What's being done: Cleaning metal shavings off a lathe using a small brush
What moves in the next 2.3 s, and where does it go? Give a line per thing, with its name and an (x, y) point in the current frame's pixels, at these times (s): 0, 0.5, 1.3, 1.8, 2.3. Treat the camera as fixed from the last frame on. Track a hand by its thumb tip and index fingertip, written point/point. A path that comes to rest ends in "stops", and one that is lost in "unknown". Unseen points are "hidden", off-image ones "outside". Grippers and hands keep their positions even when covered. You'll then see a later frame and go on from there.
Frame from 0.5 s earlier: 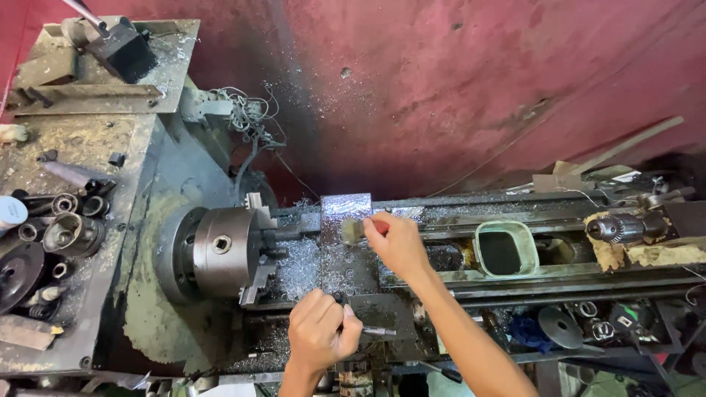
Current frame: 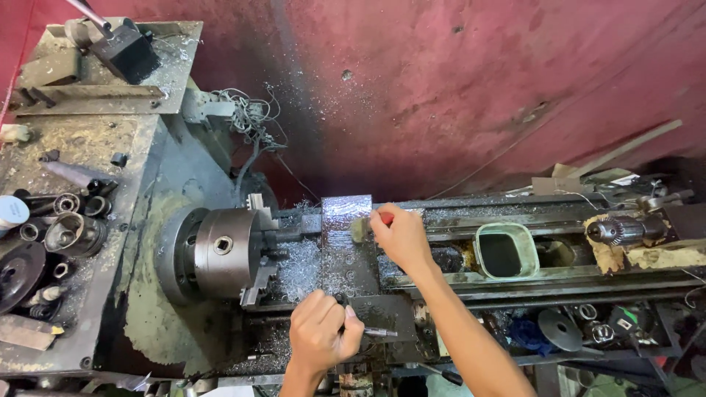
small brush with red handle: (367, 227) (387, 239) (384, 234) (394, 238) (345, 242)
right hand: (373, 213)/(370, 225) (396, 223)/(397, 242) (393, 222)/(389, 226) (397, 224)/(397, 239) (349, 230)/(353, 246)

